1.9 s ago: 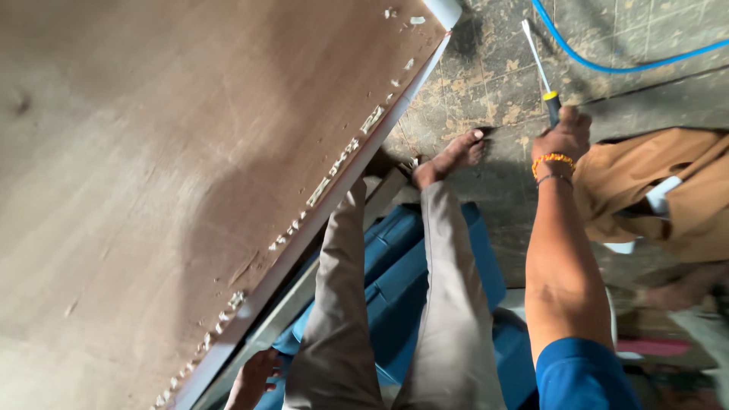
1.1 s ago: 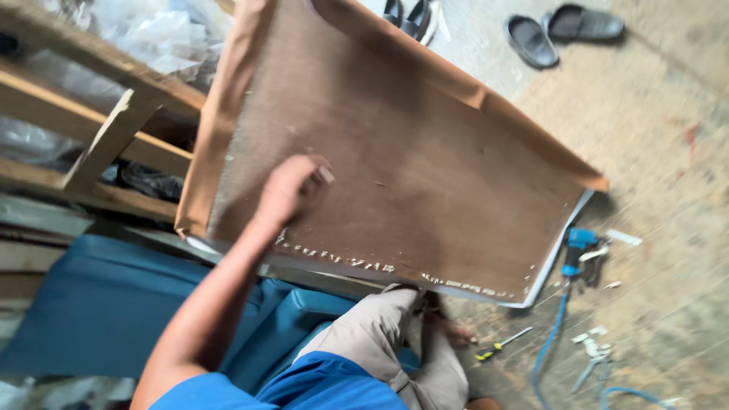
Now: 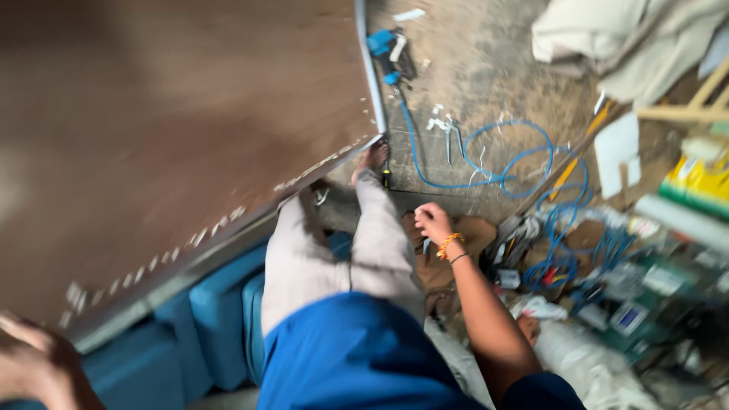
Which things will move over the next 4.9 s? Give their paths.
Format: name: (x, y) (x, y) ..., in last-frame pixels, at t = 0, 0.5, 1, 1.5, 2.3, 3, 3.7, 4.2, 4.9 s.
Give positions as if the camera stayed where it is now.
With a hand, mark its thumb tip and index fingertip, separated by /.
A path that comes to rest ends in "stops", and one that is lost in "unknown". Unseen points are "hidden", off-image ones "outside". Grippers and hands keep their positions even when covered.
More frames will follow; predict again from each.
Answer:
steel pincers: (452, 137) (452, 137) (452, 137) (453, 140) (420, 178) (284, 122) outside outside outside
left hand: (52, 323)/(17, 322) (246, 306)/(249, 297) (244, 297)/(242, 289) (262, 277)/(260, 272) (393, 196)/(381, 190) (94, 154)/(71, 143) outside outside outside
right hand: (412, 207)/(414, 206) (417, 170)/(419, 170) (448, 159)/(453, 155) (439, 146)/(452, 143) (443, 210)/(438, 216) (309, 155)/(307, 126) outside outside outside

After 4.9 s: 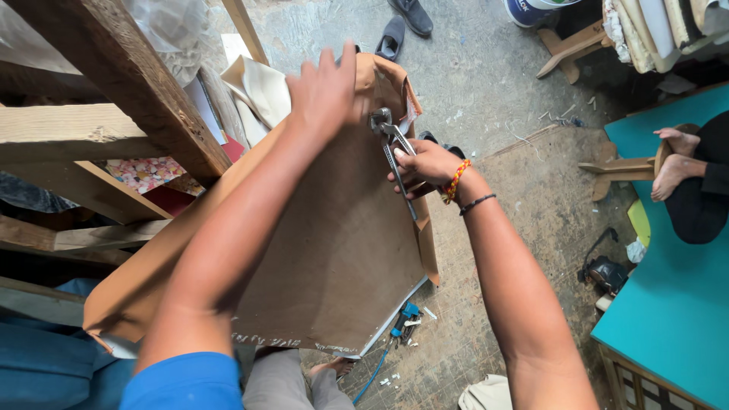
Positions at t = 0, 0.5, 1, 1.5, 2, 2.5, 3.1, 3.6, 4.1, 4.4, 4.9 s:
steel pincers: (394, 146) (389, 159) (341, 200) (336, 222) (328, 326) (334, 337) (354, 341) (362, 351) (272, 357) (183, 346) (237, 317)
left hand: (356, 97)/(345, 34) (321, 108)/(320, 102) (276, 160)/(271, 143) (217, 182)/(209, 175) (186, 319)/(141, 278) (108, 331)/(117, 314) (123, 327)/(126, 318) (117, 320)/(93, 293) (102, 312)/(99, 305) (101, 313)/(94, 310) (117, 312)/(108, 313)
right hand: (397, 155)/(395, 159) (390, 166)/(384, 161) (338, 211)/(332, 199) (334, 236)/(327, 227) (329, 338)/(320, 322) (336, 354)/(330, 335) (353, 356)/(349, 340) (360, 368)/(359, 351) (272, 375)/(263, 352) (184, 364)/(172, 346) (236, 344)/(218, 315)

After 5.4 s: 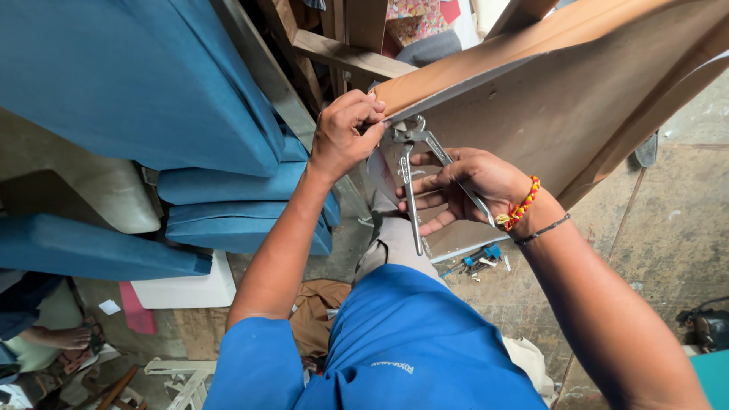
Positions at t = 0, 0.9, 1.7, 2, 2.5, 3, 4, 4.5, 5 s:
steel pincers: (425, 165) (421, 192) (421, 149) (419, 149) (427, 147) (426, 156) (427, 172) (416, 165) (416, 170)
left hand: (381, 122)/(375, 119) (382, 120)/(374, 119) (392, 110)/(378, 112) (394, 108)/(382, 112) (430, 185)/(433, 180) (396, 148)/(389, 130) (395, 122)/(394, 120) (381, 120)/(391, 113) (377, 122)/(388, 119)
right hand: (435, 179)/(405, 162) (413, 207)/(417, 177) (429, 180)/(427, 147) (435, 184)/(423, 145) (427, 175)/(424, 147) (425, 170)/(423, 146) (440, 187)/(424, 157) (434, 183)/(412, 152) (439, 187)/(411, 156)

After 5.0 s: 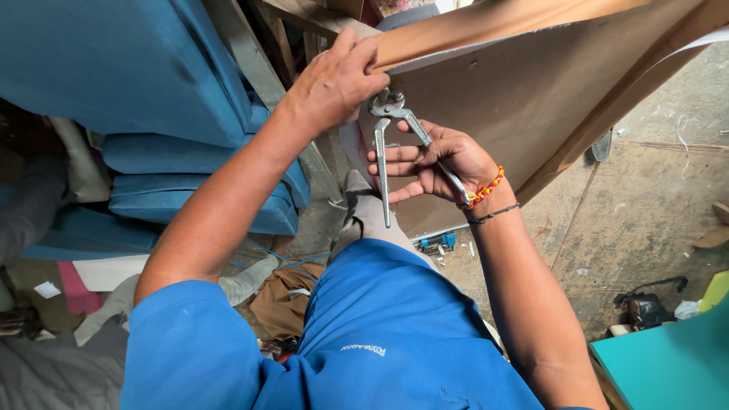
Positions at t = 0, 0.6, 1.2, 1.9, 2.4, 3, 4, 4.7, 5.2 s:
steel pincers: (400, 139) (399, 131) (388, 127) (385, 139) (389, 135) (388, 131) (390, 146) (384, 135) (378, 133)
left hand: (360, 89)/(372, 85) (361, 87)/(370, 81) (365, 79)/(375, 65) (354, 88)/(358, 88) (354, 93)/(368, 86) (358, 89)/(368, 84) (363, 96)/(372, 88) (365, 107)/(368, 98) (363, 107)/(362, 105)
right hand: (422, 158)/(396, 125) (420, 150)/(394, 117) (391, 148)/(386, 132) (387, 156)/(379, 139) (396, 151)/(379, 123) (383, 129)/(377, 117) (390, 159)/(382, 143) (385, 143)/(373, 124) (364, 146)/(371, 138)

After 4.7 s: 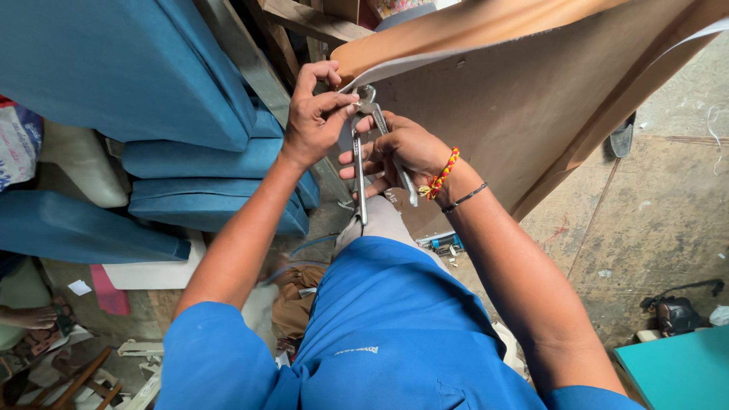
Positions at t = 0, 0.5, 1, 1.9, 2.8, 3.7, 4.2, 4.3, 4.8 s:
steel pincers: (371, 137) (369, 135) (378, 148) (363, 154) (365, 153) (364, 147) (365, 140) (364, 139) (374, 153)
left hand: (353, 109)/(355, 100) (352, 109)/(350, 107) (351, 114)/(350, 110) (345, 104)/(347, 99) (349, 98)/(342, 96) (353, 99)/(345, 93) (344, 106)/(342, 97) (339, 107)/(343, 100) (333, 97)/(342, 90)
right hand: (372, 145)/(360, 126) (356, 148)/(362, 140) (380, 167)/(371, 145) (367, 177)/(357, 145) (370, 174)/(357, 142) (368, 166)/(357, 134) (359, 157)/(363, 148) (367, 159)/(368, 146) (365, 162)/(362, 154)

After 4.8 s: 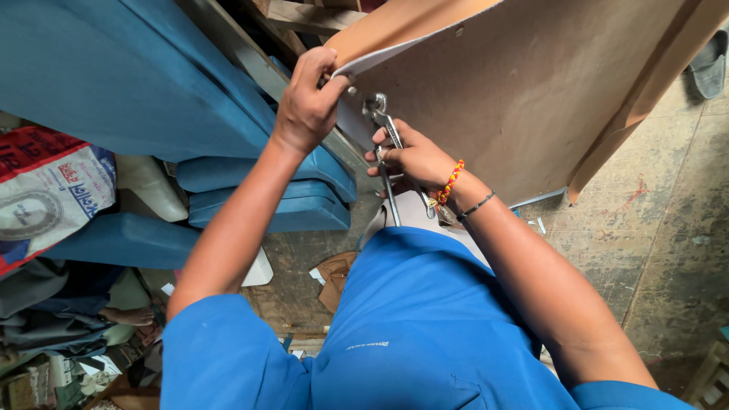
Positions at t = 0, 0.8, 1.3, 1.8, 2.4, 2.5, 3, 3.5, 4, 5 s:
steel pincers: (387, 139) (372, 134) (383, 128) (380, 128) (382, 128) (380, 122) (394, 93) (389, 97) (396, 107) (432, 138)
left hand: (337, 88)/(342, 80) (353, 106)/(354, 95) (355, 105)/(355, 94) (358, 111)/(357, 103) (361, 115)/(360, 113) (362, 113)/(361, 111) (350, 88)/(345, 70) (345, 62)/(342, 57) (354, 64)/(351, 59) (414, 42)/(410, 7)
right hand: (379, 150)/(376, 142) (379, 155)/(365, 129) (388, 146)/(375, 130) (385, 143)/(376, 127) (365, 133)/(377, 122) (380, 137)/(385, 119) (409, 109)/(402, 103) (406, 119)/(397, 104) (387, 125)/(395, 117) (456, 161)/(444, 142)

